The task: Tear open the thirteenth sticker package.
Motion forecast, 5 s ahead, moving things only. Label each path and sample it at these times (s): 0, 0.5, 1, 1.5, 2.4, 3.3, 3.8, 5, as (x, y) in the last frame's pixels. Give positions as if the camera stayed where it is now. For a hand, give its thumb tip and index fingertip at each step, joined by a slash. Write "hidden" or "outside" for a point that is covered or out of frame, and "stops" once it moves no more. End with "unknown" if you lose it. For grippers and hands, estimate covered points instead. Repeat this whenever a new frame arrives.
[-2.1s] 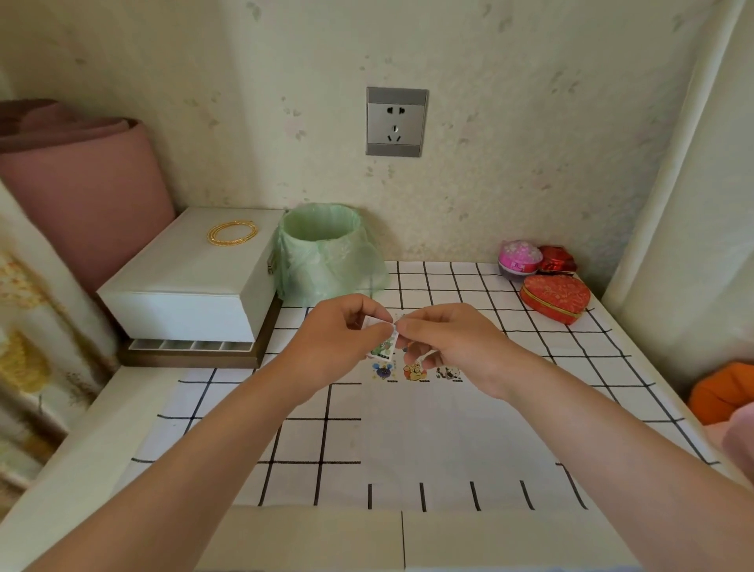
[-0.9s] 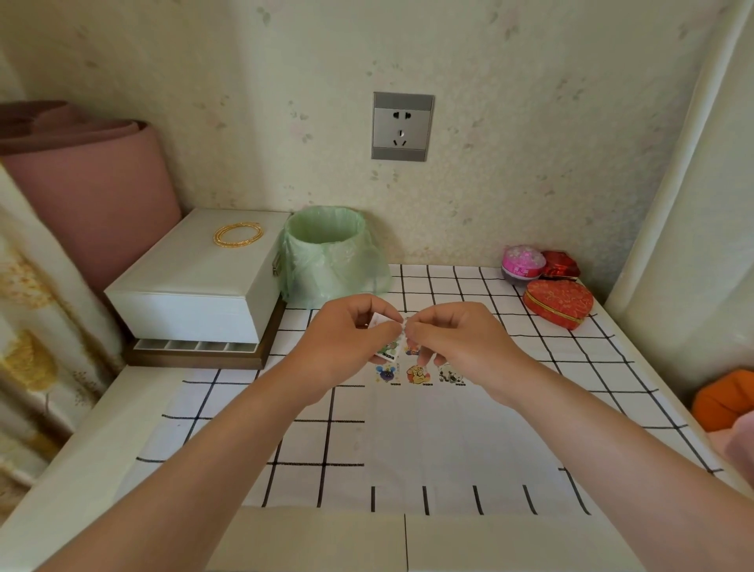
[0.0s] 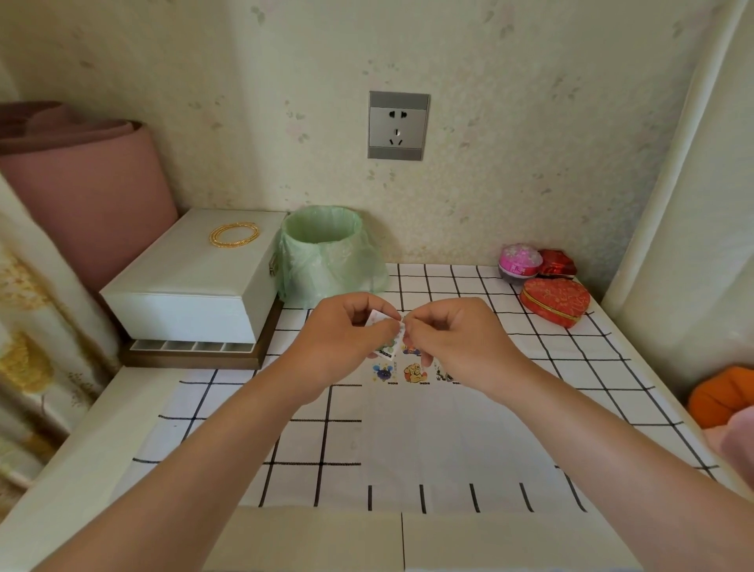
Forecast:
green picture sticker: (388, 335) (395, 333) (400, 329) hidden hidden (404, 310) (385, 305) (412, 308)
left hand: (395, 322)/(402, 320) (399, 319)/(399, 321) (392, 323)/(404, 326) (397, 320)/(402, 323) (402, 316)/(412, 315) (399, 319)/(394, 308) (409, 321)/(399, 310) (410, 314)/(417, 310)
right hand: (411, 326)/(400, 339) (410, 320)/(400, 334) (406, 320)/(404, 341) (408, 318)/(400, 332) (413, 307)/(402, 316) (410, 313)/(397, 323) (409, 313)/(398, 324) (420, 307)/(411, 319)

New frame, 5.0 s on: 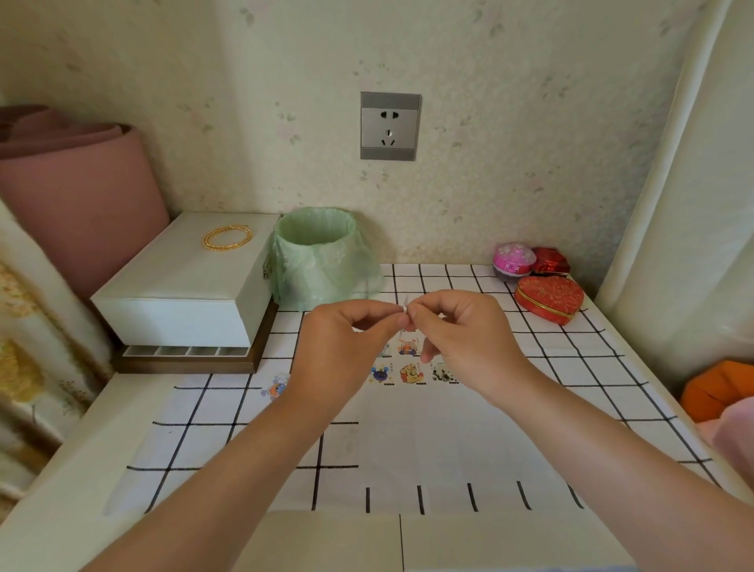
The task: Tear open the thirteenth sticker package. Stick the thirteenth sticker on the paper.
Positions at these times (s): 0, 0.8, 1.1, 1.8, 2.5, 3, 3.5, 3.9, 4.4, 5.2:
green picture sticker: (406, 309) (406, 311) (406, 312) (387, 316) (267, 300) (296, 290) (369, 332) (392, 331) (394, 348) (396, 366)
left hand: (404, 315)/(411, 311) (399, 318)/(408, 316) (401, 317)/(409, 315) (378, 310)/(384, 315) (244, 301)/(251, 309) (271, 298)/(279, 301) (359, 328)/(357, 340) (373, 331)/(371, 326) (371, 344)/(378, 360) (375, 374)/(378, 365)
right hand: (415, 307)/(405, 320) (411, 311)/(403, 324) (412, 311)/(404, 325) (395, 303)/(388, 310) (325, 218)/(324, 228) (302, 267)/(304, 258) (383, 329)/(381, 330) (406, 331)/(407, 331) (403, 348)/(412, 335) (411, 354)/(408, 361)

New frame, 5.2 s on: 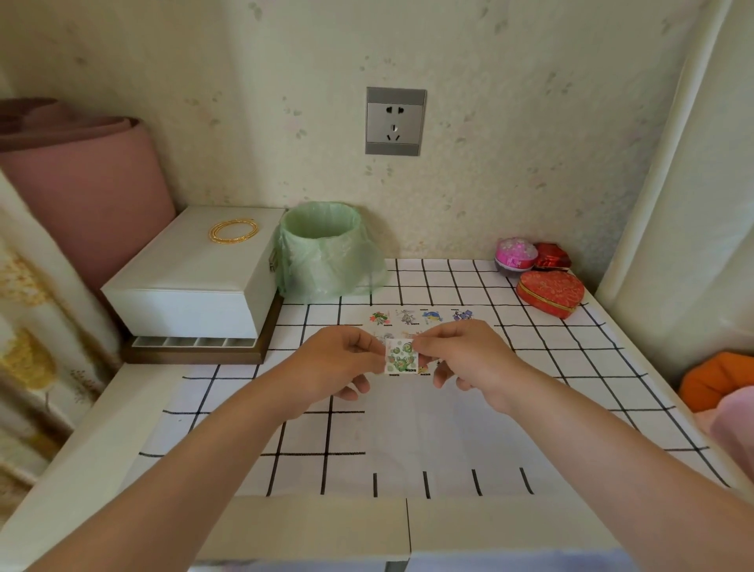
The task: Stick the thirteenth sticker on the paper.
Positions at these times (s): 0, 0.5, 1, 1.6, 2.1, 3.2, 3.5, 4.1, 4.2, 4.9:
green picture sticker: (402, 356) (399, 384) (393, 394) (392, 394) (400, 381) (387, 396) stops
left hand: (381, 364)/(385, 356) (385, 421)/(383, 351) (386, 421)/(384, 351) (382, 414)/(380, 362) (380, 414)/(378, 356) (386, 420)/(375, 350) (383, 422)/(390, 399) (376, 429)/(385, 396) (376, 430)/(384, 393) (396, 448)/(392, 389)
right hand: (416, 345)/(413, 352) (404, 376)/(411, 375) (392, 387)/(404, 390) (390, 388)/(400, 384) (404, 373)/(410, 378) (390, 391)/(400, 397) (387, 388)/(406, 388) (403, 430)/(397, 402) (405, 431)/(389, 390) (417, 428)/(393, 394)

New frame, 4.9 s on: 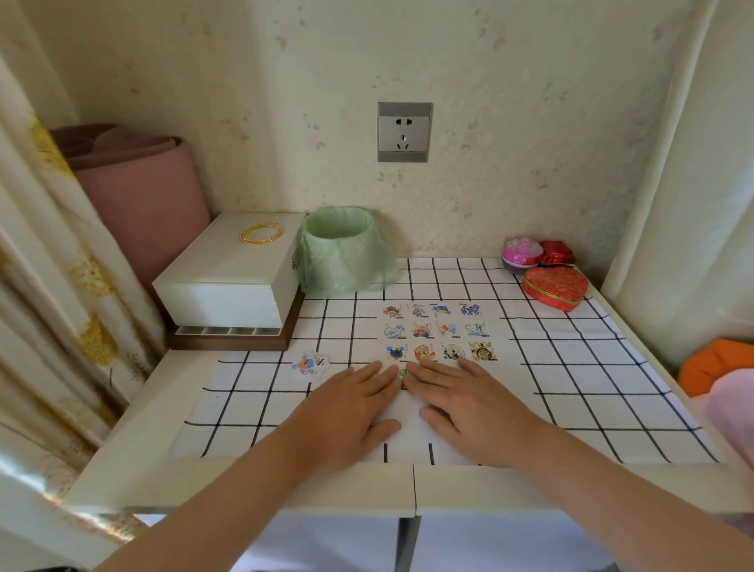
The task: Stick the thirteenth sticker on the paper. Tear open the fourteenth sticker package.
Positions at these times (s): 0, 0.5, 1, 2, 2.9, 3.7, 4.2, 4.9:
blue and orange picture sticker: (309, 364) (309, 364) (309, 364) (309, 364) (309, 364) (309, 364) (304, 365) (370, 330)
left hand: (403, 418)/(402, 372) (387, 400)/(380, 393) (398, 420)/(405, 368) (401, 415)/(409, 386) (401, 420)/(411, 381) (313, 345)/(323, 333) (305, 371)/(304, 352) (366, 321)/(373, 317)
right hand: (423, 405)/(403, 376) (424, 406)/(410, 388) (433, 402)/(417, 390) (412, 360)/(409, 356) (411, 359)/(410, 367) (341, 346)/(334, 347) (301, 372)/(312, 350) (382, 323)/(380, 321)

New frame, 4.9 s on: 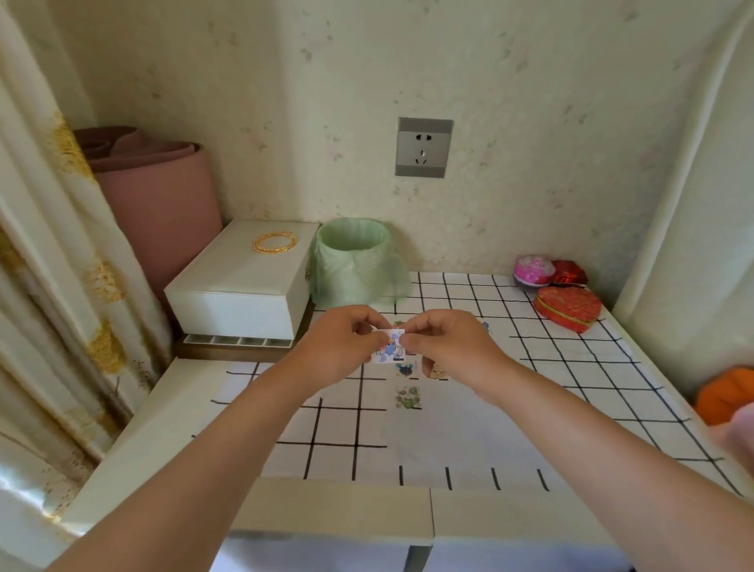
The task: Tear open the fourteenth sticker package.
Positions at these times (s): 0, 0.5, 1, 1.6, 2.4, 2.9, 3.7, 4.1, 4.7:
blue and orange picture sticker: (390, 347) (437, 324) (443, 316) (443, 314) (441, 312) (440, 311) (445, 312) (445, 311) (451, 310)
left hand: (384, 337)/(391, 333) (434, 315)/(435, 317) (439, 307)/(440, 311) (444, 305)/(446, 311) (442, 304)/(447, 309) (440, 304)/(445, 308) (445, 307)/(450, 312) (445, 304)/(444, 301) (445, 299)/(449, 306)
right hand: (401, 340)/(399, 338) (442, 320)/(443, 327) (454, 306)/(443, 315) (453, 309)/(444, 318) (455, 307)/(445, 317) (455, 306)/(447, 313) (461, 310)/(452, 325) (459, 310)/(448, 321) (458, 299)/(448, 315)

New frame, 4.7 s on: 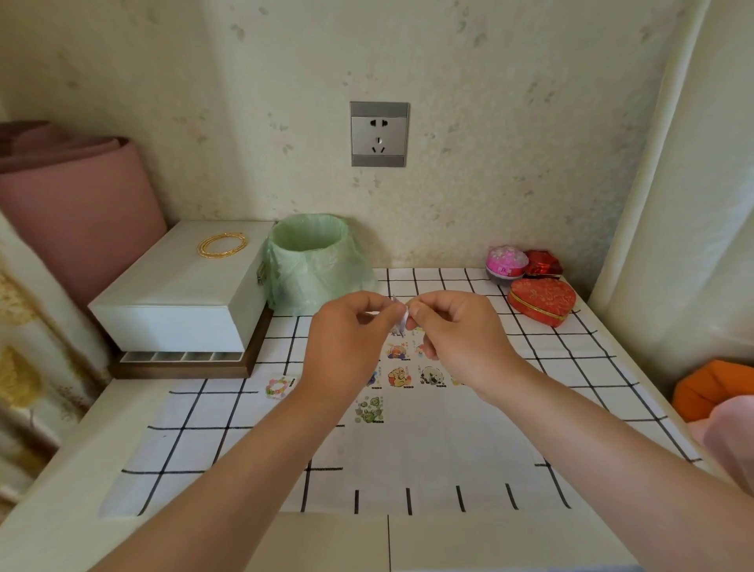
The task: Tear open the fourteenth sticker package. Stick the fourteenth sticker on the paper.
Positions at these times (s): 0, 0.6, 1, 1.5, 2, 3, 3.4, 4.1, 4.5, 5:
blue and orange picture sticker: (401, 317) (407, 313) (408, 314) (409, 313) (405, 316) (271, 289) (274, 284) (393, 330) (408, 340) (415, 354)
left hand: (399, 303)/(403, 311) (404, 311)/(412, 313) (404, 312)/(414, 316) (405, 307)/(411, 315) (404, 318)/(403, 323) (243, 294)/(247, 292) (247, 293)/(250, 293) (378, 331)/(370, 340) (379, 340)/(394, 314) (403, 355)/(406, 352)
right hand: (415, 302)/(404, 320) (418, 303)/(404, 317) (419, 305)/(406, 322) (421, 302)/(406, 316) (414, 307)/(408, 316) (322, 225)/(317, 232) (297, 224)/(305, 243) (411, 313)/(409, 324) (422, 336)/(419, 345) (423, 349)/(417, 359)

